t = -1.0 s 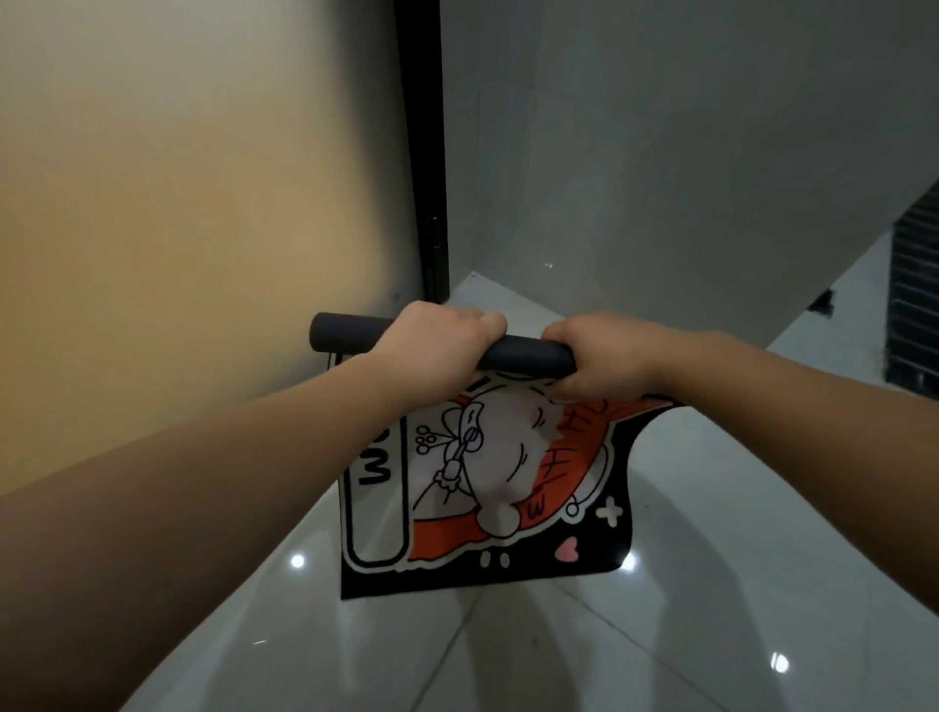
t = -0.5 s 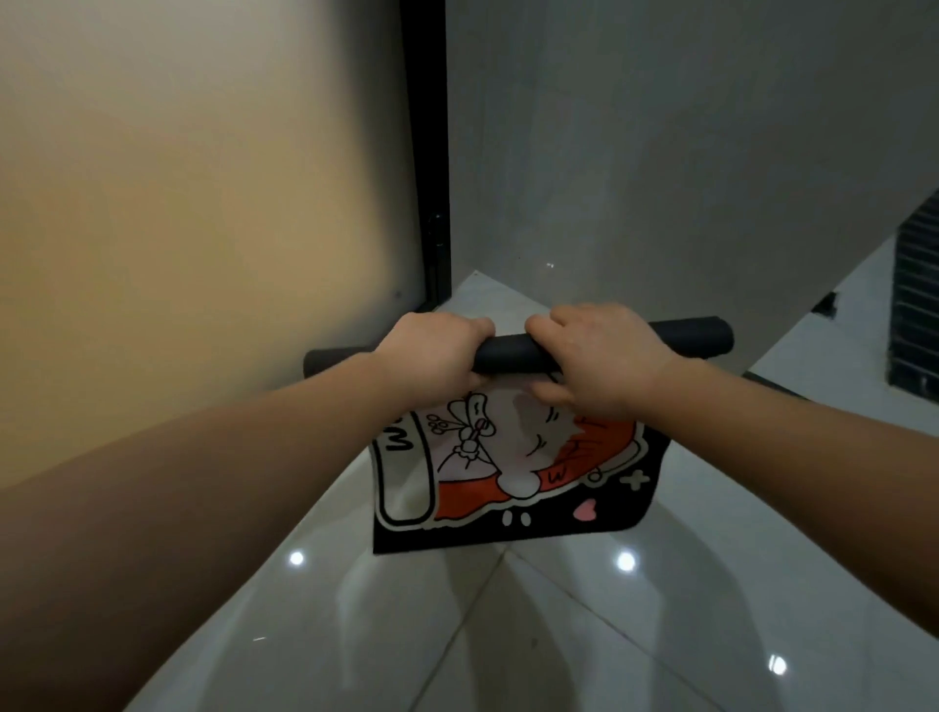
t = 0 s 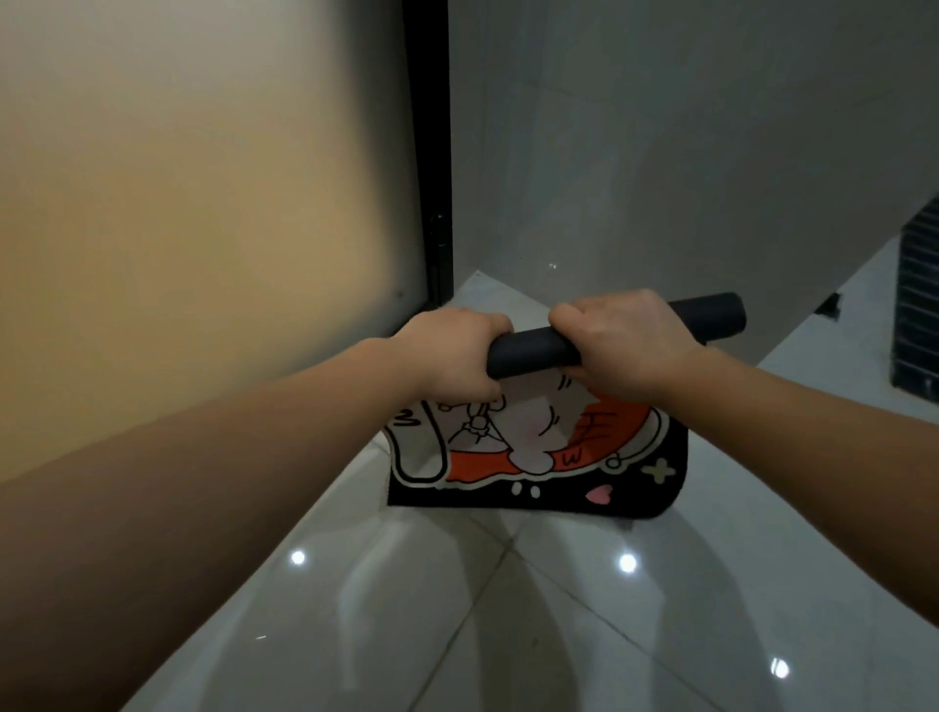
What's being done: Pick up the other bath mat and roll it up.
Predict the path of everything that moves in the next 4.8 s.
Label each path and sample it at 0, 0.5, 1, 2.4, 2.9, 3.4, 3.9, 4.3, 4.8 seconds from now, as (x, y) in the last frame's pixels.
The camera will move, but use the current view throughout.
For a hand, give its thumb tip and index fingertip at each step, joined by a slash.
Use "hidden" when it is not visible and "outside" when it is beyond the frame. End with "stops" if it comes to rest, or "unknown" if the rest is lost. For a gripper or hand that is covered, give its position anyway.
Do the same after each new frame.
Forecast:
cartoon-print bath mat with dark backing: (531, 393) (514, 380) (511, 382) (517, 366) (515, 369) (506, 364) (510, 372) (510, 361) (535, 373)
left hand: (501, 382)/(506, 345) (502, 351)/(503, 321) (488, 356)/(503, 331) (489, 370)/(488, 346) (504, 390)/(497, 347) (483, 362)/(490, 327) (490, 402)/(492, 373) (486, 372)/(488, 338) (536, 425)/(525, 390)
right hand: (551, 347)/(560, 328) (550, 370)/(550, 351) (539, 381)/(545, 345) (551, 353)/(556, 330) (553, 357)/(554, 337) (550, 406)/(553, 373) (553, 371)/(548, 348) (564, 384)/(564, 356) (575, 366)/(556, 340)

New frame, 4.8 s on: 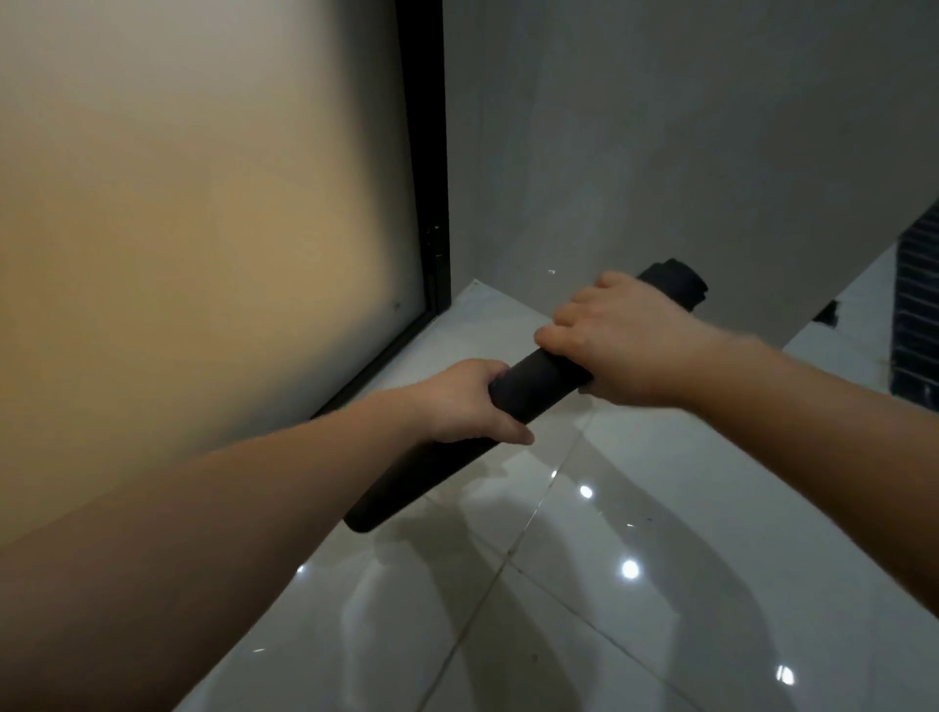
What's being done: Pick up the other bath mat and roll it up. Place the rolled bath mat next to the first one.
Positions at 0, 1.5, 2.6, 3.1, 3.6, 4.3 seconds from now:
cartoon-print bath mat with dark backing: (531, 386) (417, 439) outside hidden hidden hidden
left hand: (532, 438)/(522, 402) (420, 494)/(433, 450) outside unknown
right hand: (570, 379)/(551, 353) (494, 372)/(458, 360) outside unknown

